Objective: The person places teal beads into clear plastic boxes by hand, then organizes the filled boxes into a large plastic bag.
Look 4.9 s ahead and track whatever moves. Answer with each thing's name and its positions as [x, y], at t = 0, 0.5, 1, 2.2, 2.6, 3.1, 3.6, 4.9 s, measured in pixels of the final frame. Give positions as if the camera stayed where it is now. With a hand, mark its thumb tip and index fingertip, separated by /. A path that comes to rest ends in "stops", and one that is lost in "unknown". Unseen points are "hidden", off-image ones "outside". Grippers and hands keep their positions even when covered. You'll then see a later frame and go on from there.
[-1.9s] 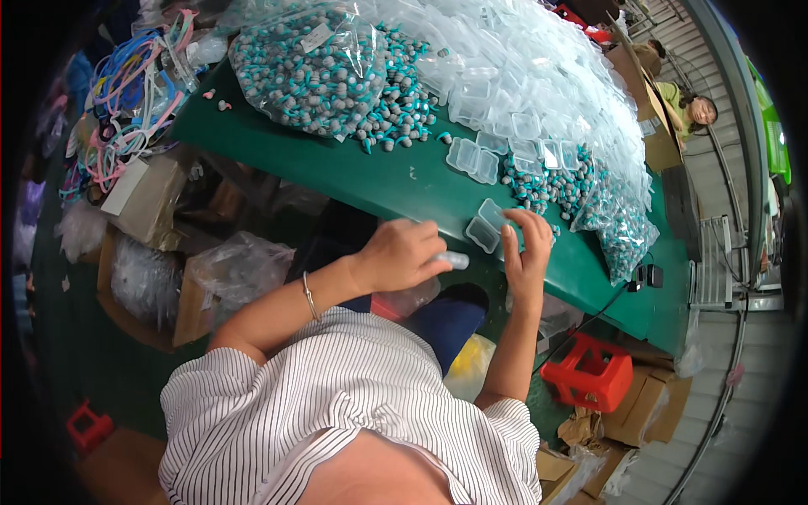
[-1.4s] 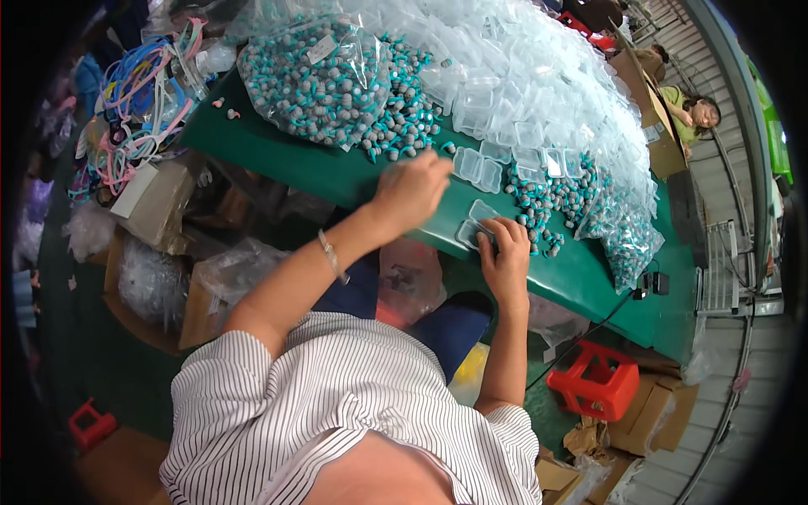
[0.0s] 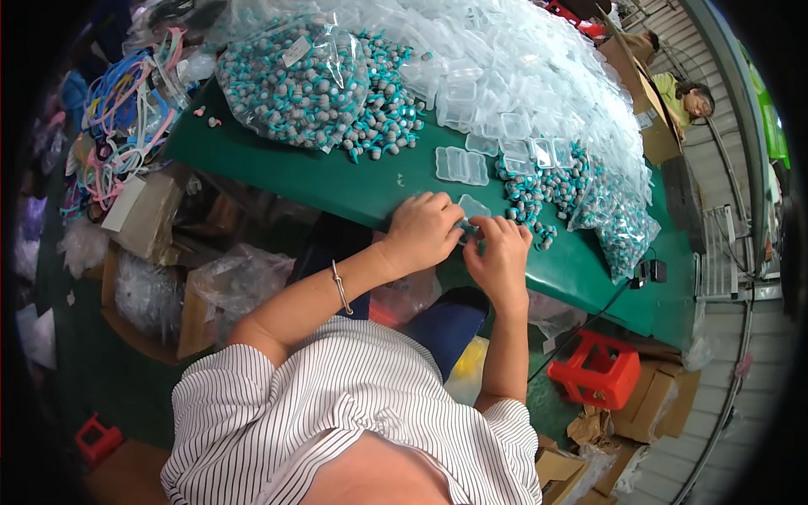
clear plastic box: [470, 218] [467, 228] [452, 240] hidden hidden hidden hidden hidden
clear plastic box: [470, 168] [470, 168] [470, 168] [456, 223] [461, 224] [461, 224] [459, 221] [470, 231]
teal and grey bead: hidden hidden hidden hidden hidden [403, 187] [454, 229] hidden
teal and grey bead: hidden hidden hidden hidden [536, 227] [528, 246] [468, 233] hidden
left hand: [454, 232]/[456, 218] [453, 244]/[464, 206] [447, 245]/[439, 236] [408, 155]/[399, 149] [410, 187]/[403, 184] [398, 187]/[404, 176] [453, 234]/[451, 223] [457, 247]/[464, 213]
right hand: [478, 237]/[476, 224] [481, 232]/[491, 216] [453, 250]/[454, 230] [481, 208]/[486, 198] [538, 233]/[541, 228] [530, 249]/[533, 239] [473, 238]/[474, 224] [471, 241]/[477, 220]

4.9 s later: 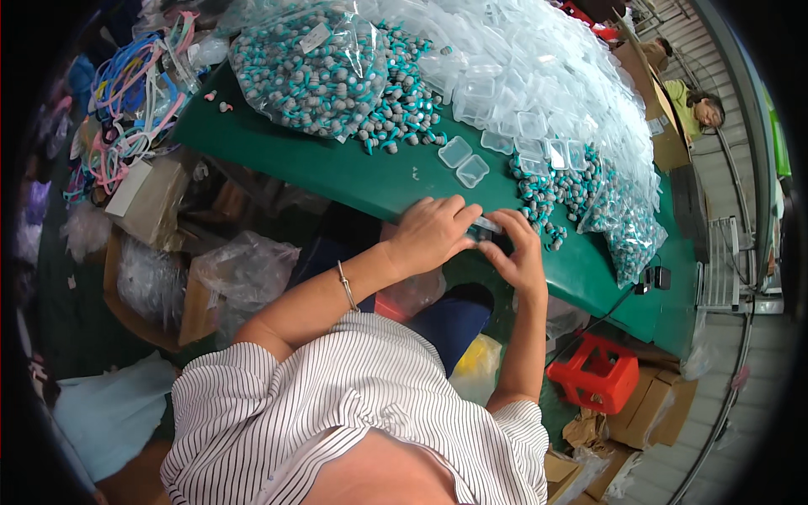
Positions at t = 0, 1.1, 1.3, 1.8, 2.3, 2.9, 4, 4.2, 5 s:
clear plastic box: [463, 162] [454, 193] [457, 197] [457, 197] [457, 192] [451, 199] [418, 183] [417, 190] hidden
left hand: [469, 244]/[478, 210] [391, 152]/[396, 147] [404, 159]/[408, 149] [428, 175]/[431, 165] [454, 211]/[454, 195] [440, 222]/[446, 192] [418, 183]/[418, 176] [413, 191]/[411, 185] [425, 281]/[433, 274]
right hand: [484, 238]/[491, 218] [446, 221]/[455, 211] [489, 215]/[497, 205] [515, 217]/[520, 210] [472, 221]/[466, 204] [465, 191]/[474, 177] [418, 200]/[428, 189] [425, 206]/[432, 194] [447, 203]/[451, 197]

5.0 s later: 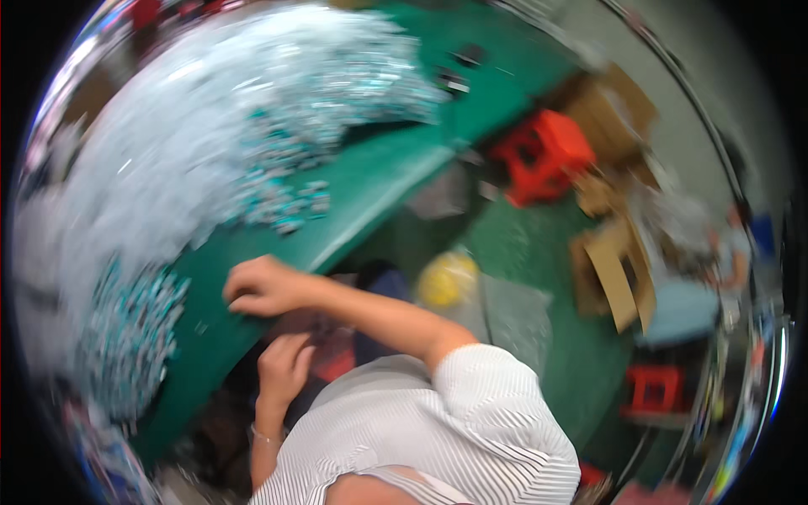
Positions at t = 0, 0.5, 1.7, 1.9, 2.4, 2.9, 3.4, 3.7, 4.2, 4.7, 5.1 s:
clear plastic box: hidden hidden [247, 273] [247, 273] [247, 273] [244, 271] [249, 279] [255, 286] [245, 308] hidden hidden
clear plastic box: hidden hidden [200, 233] [200, 233] [200, 233] [200, 233] [200, 233] [200, 233] [200, 233] [221, 228] [239, 280]
teal and grey bead: hidden hidden [228, 293] [229, 295] [231, 291] [240, 290] [248, 290] hidden hidden hidden hidden
left hand: [308, 348]/[305, 338] [195, 296]/[183, 285] [231, 298]/[224, 290] [232, 299]/[225, 290] [233, 296]/[225, 288] [247, 290]/[238, 283] [258, 298]/[230, 272] [256, 296]/[242, 284] [239, 309]/[236, 310] [304, 340]/[291, 337] [200, 310]/[193, 309]
right hand: [237, 308]/[235, 299] [231, 248]/[221, 243] [252, 226]/[247, 222] [244, 222]/[243, 220] [245, 224]/[242, 217] [257, 269]/[253, 260] [262, 271]/[250, 253] [264, 289]/[250, 276] [247, 303]/[241, 294] [244, 240]/[245, 235] [267, 286]/[272, 280]

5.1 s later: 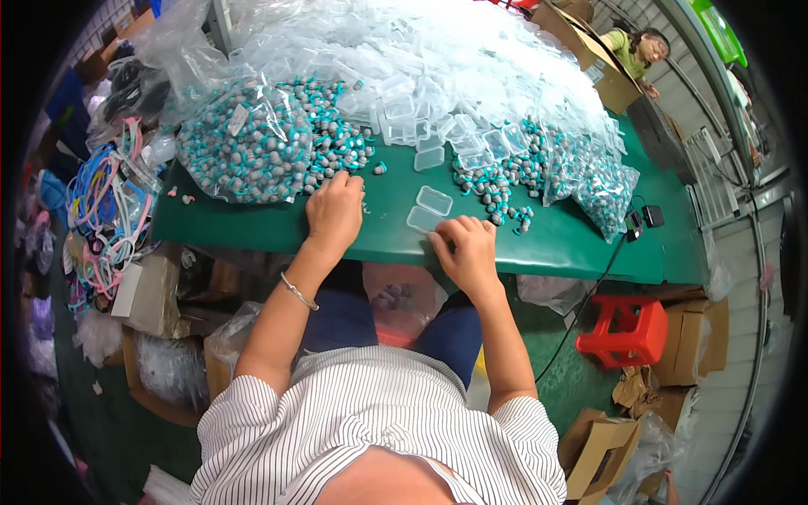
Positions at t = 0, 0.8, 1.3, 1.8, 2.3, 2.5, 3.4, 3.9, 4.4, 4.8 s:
clear plastic box: [429, 210] [431, 210] [430, 212] [435, 224] [434, 296] hidden hidden hidden hidden hidden
clear plastic box: [429, 154] [429, 154] [429, 154] [429, 154] [435, 160] [426, 183] [422, 221] [422, 219] [427, 230] [422, 234]
teal and grey bead: [379, 168] [379, 168] [379, 168] [379, 168] [379, 168] [379, 168] [408, 212] [412, 229] hidden hidden
left hand: [362, 194]/[358, 187] [411, 217]/[416, 209] [420, 231]/[427, 200] [427, 231]/[422, 215] [432, 299]/[423, 287] [395, 201]/[397, 189] [406, 218]/[407, 208] [414, 238]/[413, 218] [418, 241]/[422, 208] [417, 234]/[412, 231]
right hand: [438, 234]/[447, 234] [446, 219]/[453, 215] [446, 206]/[453, 192] [432, 235]/[436, 216] [428, 170]/[434, 151] [441, 199]/[436, 184] [454, 211]/[460, 205] [440, 223]/[447, 215] [431, 236]/[432, 217] [428, 231]/[429, 221]

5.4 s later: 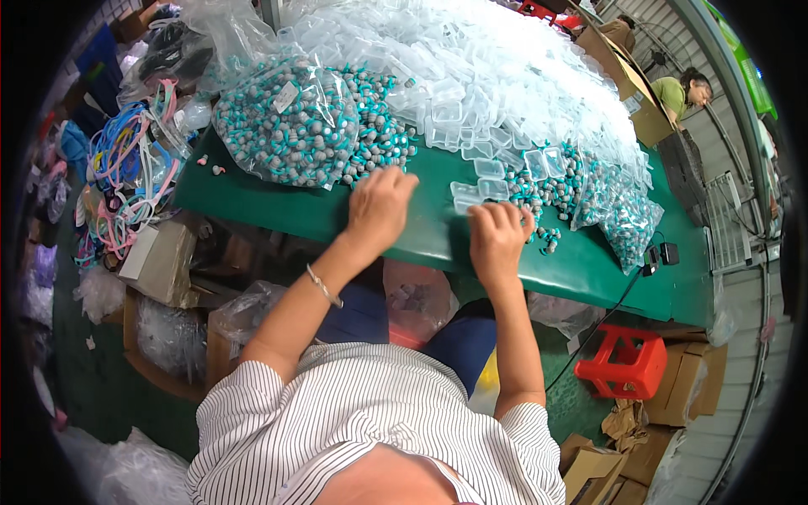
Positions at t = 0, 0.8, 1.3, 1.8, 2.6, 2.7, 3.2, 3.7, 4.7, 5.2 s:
clear plastic box: [467, 198] [454, 216] [452, 213] [456, 218] [457, 234] [457, 234] [450, 238] hidden hidden hidden
clear plastic box: [491, 178] [491, 178] [491, 178] [491, 178] [491, 178] [491, 178] [491, 178] [481, 177] [441, 220] [442, 215]
teal and grey bead: hidden [438, 210] [447, 222] [453, 229] hidden hidden hidden hidden hidden hidden
left hand: [406, 197]/[412, 189] [432, 213]/[433, 203] [446, 225]/[444, 215] [448, 241]/[448, 211] [447, 244]/[449, 221] [448, 245]/[449, 222] [446, 246]/[437, 236] [425, 240]/[423, 227] [410, 192]/[414, 184] [432, 228]/[434, 217]
right hand: [476, 215]/[473, 209] [495, 200]/[499, 190] [463, 228]/[470, 225] [477, 220]/[479, 212] [462, 250]/[468, 228] [461, 249]/[468, 227] [458, 243]/[461, 228] [498, 190]/[495, 175] [463, 189]/[468, 181] [457, 237]/[453, 222]

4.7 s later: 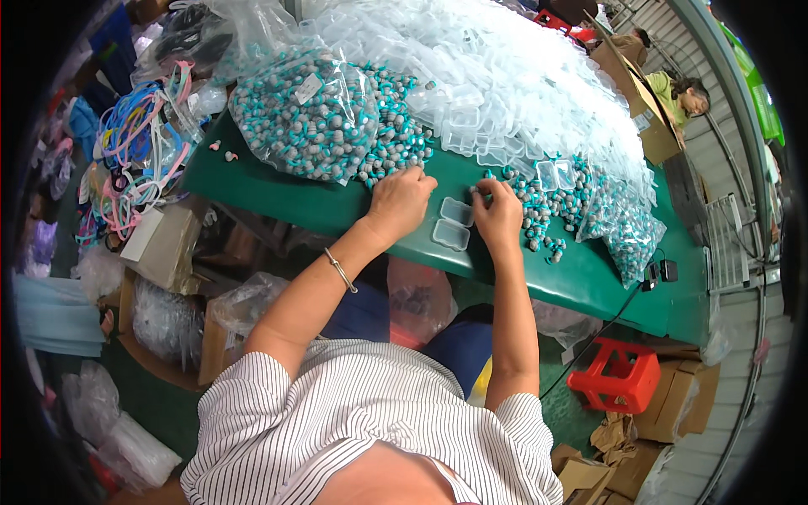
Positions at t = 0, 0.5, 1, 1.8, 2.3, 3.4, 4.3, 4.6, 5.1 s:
clear plastic box: [453, 223] [455, 219] [451, 232] [451, 284] hidden hidden hidden hidden hidden
clear plastic box: hidden hidden hidden hidden [505, 190] [490, 187] [467, 222] stops
teal and grey bead: hidden hidden hidden hidden hidden hidden [428, 205] [454, 220] [463, 235]
left hand: [424, 193]/[429, 186] [444, 230]/[447, 220] [445, 243]/[447, 216] [448, 293]/[443, 278] [450, 296]/[451, 283] [421, 171]/[423, 168] [424, 207]/[426, 194] [450, 223]/[453, 214] [457, 243]/[464, 215]
right hand: [477, 194]/[481, 187] [468, 241]/[465, 226] [465, 231]/[472, 212] [519, 215]/[522, 213] [523, 208]/[524, 205] [493, 209]/[505, 199] [462, 236]/[462, 222] [480, 236]/[481, 226] [489, 229]/[487, 210]

